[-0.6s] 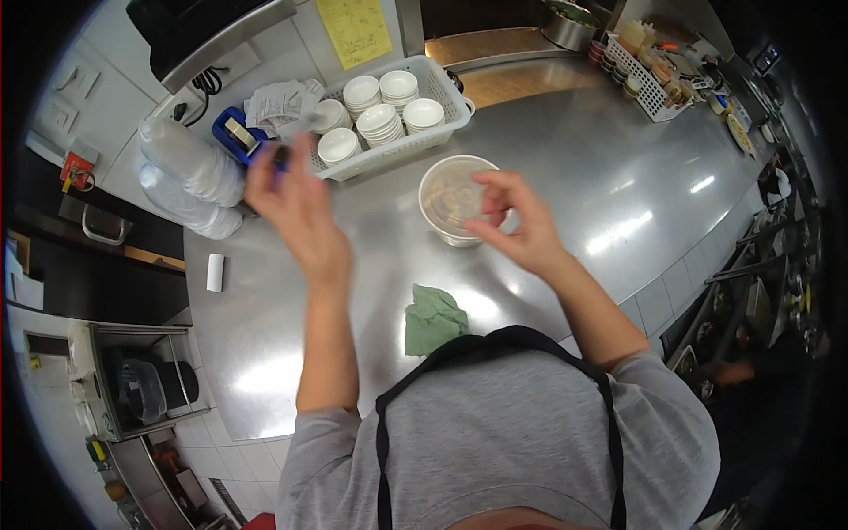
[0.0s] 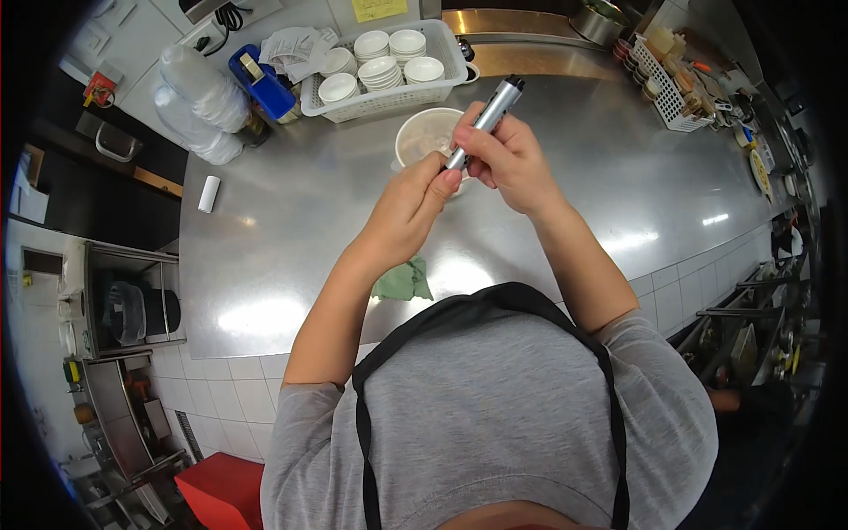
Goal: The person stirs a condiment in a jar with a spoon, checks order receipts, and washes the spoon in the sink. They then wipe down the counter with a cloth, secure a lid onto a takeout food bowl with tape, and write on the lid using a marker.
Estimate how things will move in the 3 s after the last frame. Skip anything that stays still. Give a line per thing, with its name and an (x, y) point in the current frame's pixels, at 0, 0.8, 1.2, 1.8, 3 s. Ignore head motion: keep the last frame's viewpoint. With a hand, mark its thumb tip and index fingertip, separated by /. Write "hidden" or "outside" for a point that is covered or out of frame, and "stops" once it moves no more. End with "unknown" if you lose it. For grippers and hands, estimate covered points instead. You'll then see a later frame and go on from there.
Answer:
silver and black marker: (485, 122) (542, 77) (448, 108) (446, 112) (457, 108)
black marker cap: hidden (388, 195) (395, 177) stops
left hand: (460, 178)/(445, 185) (404, 179)/(405, 185) (423, 165)/(405, 171) stops
right hand: (459, 134)/(461, 142) (591, 53)/(537, 60) (430, 117)/(434, 120) (428, 124)/(431, 125) (438, 113)/(443, 117)

